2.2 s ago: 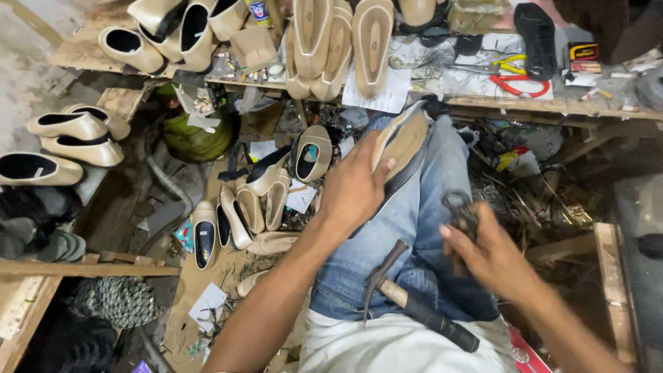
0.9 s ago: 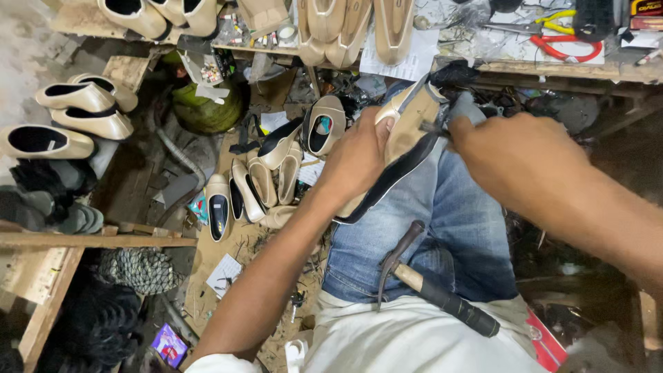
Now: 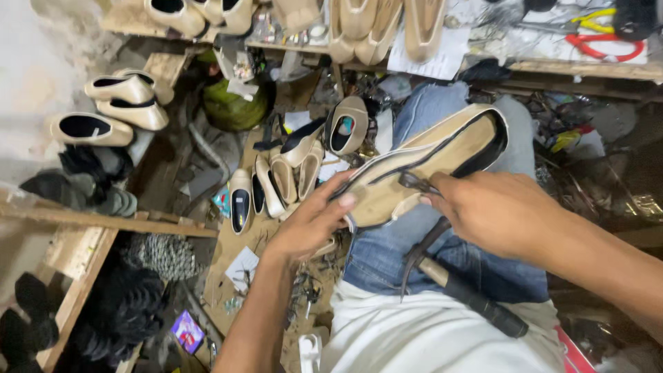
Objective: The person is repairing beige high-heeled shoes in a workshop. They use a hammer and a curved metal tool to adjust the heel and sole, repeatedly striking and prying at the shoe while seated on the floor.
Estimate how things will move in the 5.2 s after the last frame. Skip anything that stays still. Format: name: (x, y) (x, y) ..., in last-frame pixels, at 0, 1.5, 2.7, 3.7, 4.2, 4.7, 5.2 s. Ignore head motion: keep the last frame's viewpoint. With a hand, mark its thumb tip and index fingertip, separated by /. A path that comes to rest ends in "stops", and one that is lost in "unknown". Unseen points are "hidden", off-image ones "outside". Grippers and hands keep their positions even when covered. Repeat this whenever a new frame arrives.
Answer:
unfinished beige shoe on a last: (423, 166) (418, 114) (430, 158) outside outside (589, 126) (517, 128)
dark metal pincers: (421, 184) (397, 169) (427, 252) (427, 252) (427, 252) (427, 252) (438, 248)
left hand: (355, 197)/(361, 175) (390, 142)/(377, 113) (370, 156)/(355, 126) (508, 155)/(518, 157) (495, 147)/(507, 150) (559, 101)/(541, 61) (535, 101)/(523, 64)
right hand: (433, 202)/(444, 195) (415, 187)/(417, 174) (467, 227)/(489, 175) outside unknown

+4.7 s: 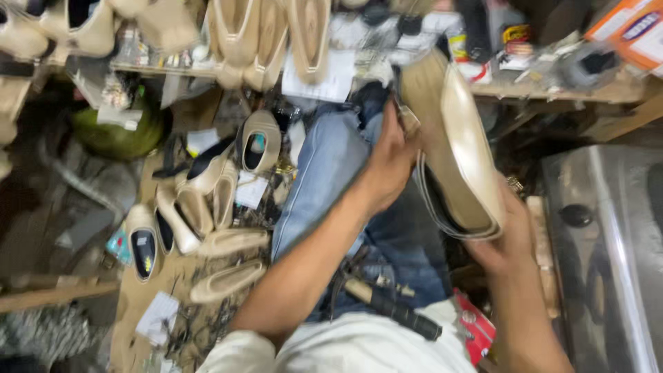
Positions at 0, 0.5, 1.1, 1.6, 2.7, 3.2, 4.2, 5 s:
unfinished beige shoe on a last: (454, 145) (401, 150) (396, 159) (407, 165) (416, 175) (397, 180) (401, 189) (399, 189)
dark metal pincers: (352, 271) (353, 267) (365, 265) (441, 227) (453, 155) (419, 159) (431, 157) (437, 149)
left hand: (427, 129)/(410, 91) (411, 127)/(398, 93) (394, 115)/(397, 96) (408, 123)/(414, 111) (414, 136)/(426, 130) (405, 148)/(416, 140) (417, 146)/(421, 152) (422, 142)/(422, 143)
right hand: (486, 184)/(466, 171) (365, 278)/(371, 269) (372, 294)/(379, 265) (422, 221)/(423, 205) (472, 202)/(471, 178) (433, 175)/(438, 167) (452, 177)/(454, 164) (467, 162)/(471, 156)

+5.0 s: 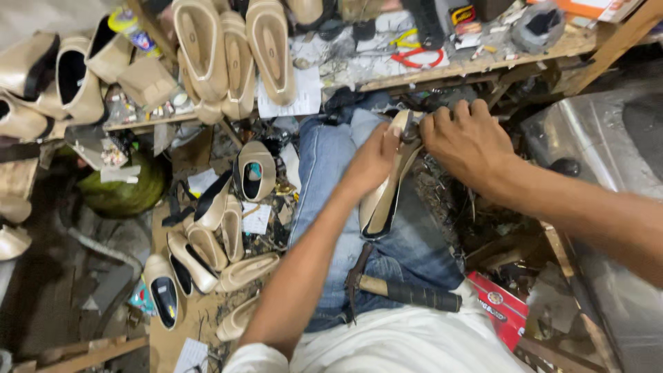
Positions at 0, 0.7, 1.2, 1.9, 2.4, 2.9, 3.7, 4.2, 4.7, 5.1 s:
unfinished beige shoe on a last: (387, 178) (386, 179) (383, 178) (383, 183) (375, 179) (381, 157) (380, 170) (378, 173) (373, 176) (375, 179)
dark metal pincers: (412, 132) (414, 134) (402, 142) (405, 147) (376, 240) (358, 319) stops
hammer with black-wrapped handle: (399, 291) (399, 291) (399, 291) (399, 291) (399, 291) (393, 282) (423, 146) (462, 194) (414, 176) (416, 178)
left hand: (397, 129)/(399, 130) (398, 132)/(405, 128) (386, 128)/(401, 136) (390, 129)/(398, 146) (367, 136)/(368, 127) (381, 99)/(383, 92) (349, 114)/(372, 115) (341, 124)/(376, 120) (329, 120)/(373, 119) (341, 118)/(371, 123)
right hand: (443, 137)/(445, 131) (443, 145)/(444, 137) (424, 162)/(428, 154) (426, 171)/(432, 166) (379, 271)/(387, 237) (384, 295)/(384, 273) (420, 163)/(432, 149) (417, 164)/(424, 149) (408, 189)/(420, 172) (419, 197)/(431, 184)

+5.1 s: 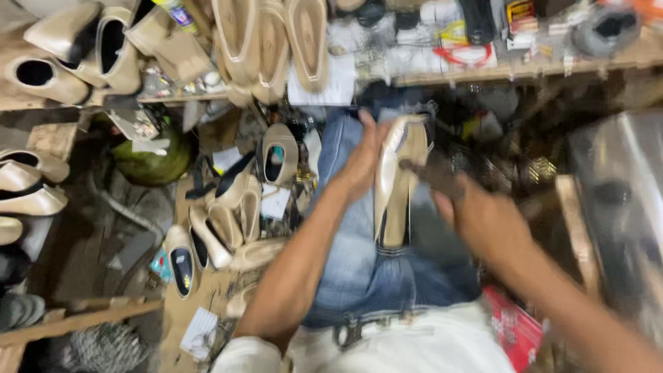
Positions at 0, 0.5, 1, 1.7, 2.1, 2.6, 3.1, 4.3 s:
unfinished beige shoe on a last: (400, 181) (400, 125) (380, 115) (306, 136) (354, 193) (383, 215) (394, 216) outside
hammer with black-wrapped handle: (443, 186) (477, 171) (565, 159) (373, 174) (386, 228) (400, 289) stops
left hand: (372, 115)/(402, 121) (389, 71)/(399, 71) (413, 105)/(400, 65) (259, 128)/(278, 90) (391, 211)/(368, 162) (454, 255)/(438, 209) (321, 139)/(354, 121) (394, 159)/(403, 155)
right hand: (444, 206)/(458, 194) (460, 190)/(452, 187) (521, 206)/(510, 168) (374, 200)/(379, 190) (424, 245)/(424, 225) (468, 247)/(488, 223) (465, 240)/(439, 224) outside

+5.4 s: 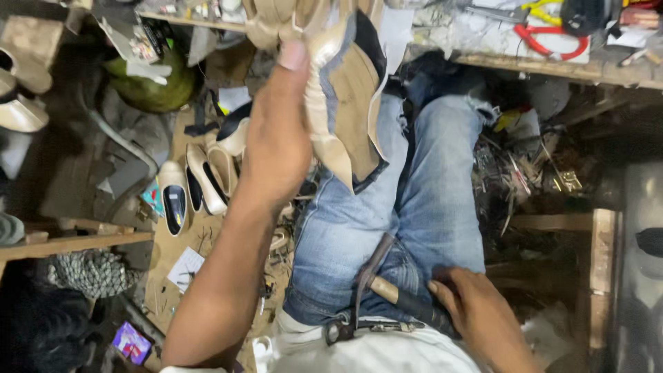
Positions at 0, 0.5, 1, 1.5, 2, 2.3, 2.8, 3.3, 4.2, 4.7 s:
unfinished beige shoe on a last: (347, 98) (357, 134) (377, 185) (429, 228) (409, 231) (411, 239) (393, 234) (377, 192) (399, 189) (447, 195)
dark metal pincers: (357, 331) (357, 331) (369, 309) (546, 244) (558, 255) (538, 254) (458, 205) (411, 165) (427, 145) (455, 164)
left hand: (296, 56)/(334, 53) (317, 74)/(355, 65) (348, 165)/(387, 123) (478, 283)/(483, 227) (458, 280)/(454, 226) (454, 287)/(453, 235) (405, 261)/(424, 206) (367, 180)/(390, 144) (405, 149)/(424, 135) (462, 197)/(474, 147)
right hand: (431, 283)/(441, 276) (356, 362)/(359, 341) (366, 354)/(360, 334) (492, 269)/(521, 249) (478, 273)/(514, 261) (481, 277)/(499, 259) (444, 272)/(462, 239) (409, 225)/(444, 209) (435, 196)/(455, 176) (470, 221)/(490, 232)

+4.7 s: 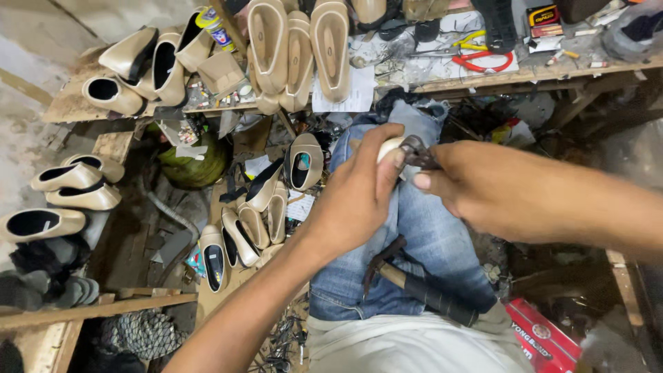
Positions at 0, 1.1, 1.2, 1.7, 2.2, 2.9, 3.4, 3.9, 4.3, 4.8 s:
unfinished beige shoe on a last: (388, 155) (403, 148) (397, 152) (383, 171) (384, 178) (358, 199) (328, 167) (324, 162) (313, 169) (308, 166)
dark metal pincers: (420, 154) (452, 144) (437, 186) (417, 174) (424, 202) (399, 227) (353, 208) (342, 207) (323, 216) (335, 206)
left hand: (396, 152)/(397, 121) (411, 144)/(407, 122) (406, 151)/(402, 127) (390, 172)/(396, 144) (395, 186)/(395, 158) (362, 222)/(365, 196) (320, 206)/(319, 195) (309, 215)/(306, 190) (301, 217)/(298, 193) (297, 214)/(294, 187)
right hand: (421, 179)/(444, 188) (429, 165)/(440, 150) (423, 193)/(427, 187) (410, 194)/(417, 196) (417, 211)/(412, 215) (397, 240)/(397, 243) (357, 218)/(356, 204) (346, 221)/(351, 209) (348, 223)/(334, 207) (336, 221)/(332, 208)

